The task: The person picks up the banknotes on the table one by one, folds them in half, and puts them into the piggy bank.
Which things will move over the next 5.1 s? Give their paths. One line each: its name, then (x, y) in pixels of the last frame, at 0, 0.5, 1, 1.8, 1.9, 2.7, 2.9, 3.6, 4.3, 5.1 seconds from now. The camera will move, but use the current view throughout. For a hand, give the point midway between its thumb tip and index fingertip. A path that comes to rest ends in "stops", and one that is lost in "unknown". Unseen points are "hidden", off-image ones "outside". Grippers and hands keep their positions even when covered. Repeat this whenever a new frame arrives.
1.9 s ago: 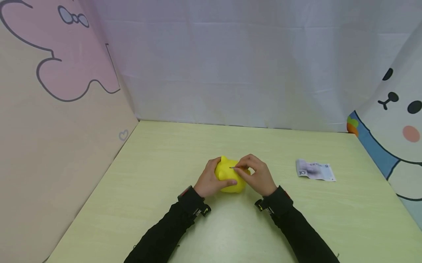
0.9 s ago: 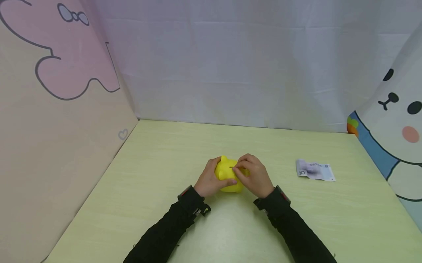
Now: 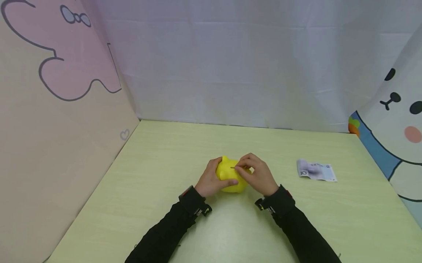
pale purple 10-yuan banknote: (317, 171) (317, 171) (317, 171) (317, 171) (317, 171) (318, 171) (317, 171) (316, 172) (310, 173) (297, 164)
right hand: (235, 169) (247, 159) (285, 149) (325, 155) (327, 156) (333, 166) (335, 167) (335, 171) (329, 172) (312, 160)

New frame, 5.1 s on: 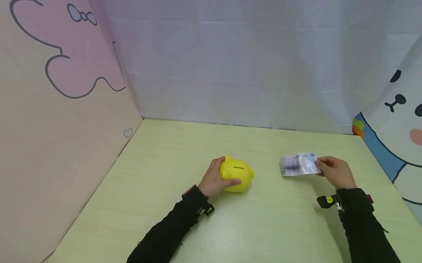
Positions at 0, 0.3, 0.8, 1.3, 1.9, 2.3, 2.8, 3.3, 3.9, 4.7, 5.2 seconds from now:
pale purple 10-yuan banknote: (301, 164) (294, 160) (283, 153) (265, 148) (249, 148) (244, 147) (241, 147) (243, 149) (242, 152) (236, 150) (235, 148)
right hand: (315, 161) (309, 156) (300, 149) (282, 145) (266, 145) (263, 145) (263, 146) (260, 148) (250, 151) (242, 153) (241, 154)

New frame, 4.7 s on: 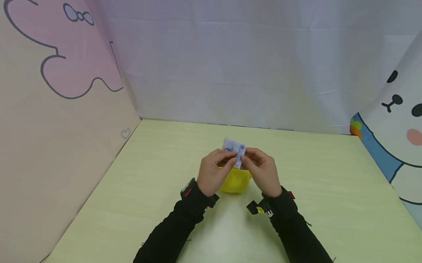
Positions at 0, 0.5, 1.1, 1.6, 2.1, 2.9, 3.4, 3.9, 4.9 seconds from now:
pale purple 10-yuan banknote: (234, 150) (233, 149) (235, 149) (238, 152) (237, 155) (236, 157) (234, 155) (237, 156) (239, 158)
left hand: (237, 157) (238, 158) (241, 161) (240, 159) (229, 150) (232, 155) (230, 154) (229, 153) (234, 154)

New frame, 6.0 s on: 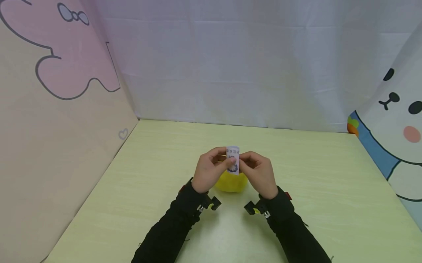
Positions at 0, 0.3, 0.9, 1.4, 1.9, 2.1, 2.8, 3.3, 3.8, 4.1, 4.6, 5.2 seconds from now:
pale purple 10-yuan banknote: (233, 160) (232, 160) (230, 159) (231, 159) (231, 159) (231, 159) (237, 155) (239, 155) (240, 155) (239, 157) (237, 158) (235, 159)

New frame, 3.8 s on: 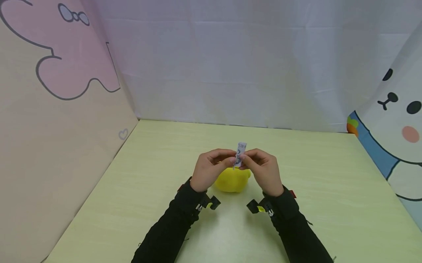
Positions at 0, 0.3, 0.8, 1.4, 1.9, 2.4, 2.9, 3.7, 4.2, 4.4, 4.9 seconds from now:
pale purple 10-yuan banknote: (240, 155) (239, 157) (237, 158) (235, 158) (237, 160) (239, 163) (239, 164) (245, 162) (243, 161) stops
left hand: (235, 157) (235, 157) (236, 158) (234, 158) (237, 161) (239, 164) (240, 164) (242, 168) (240, 166) stops

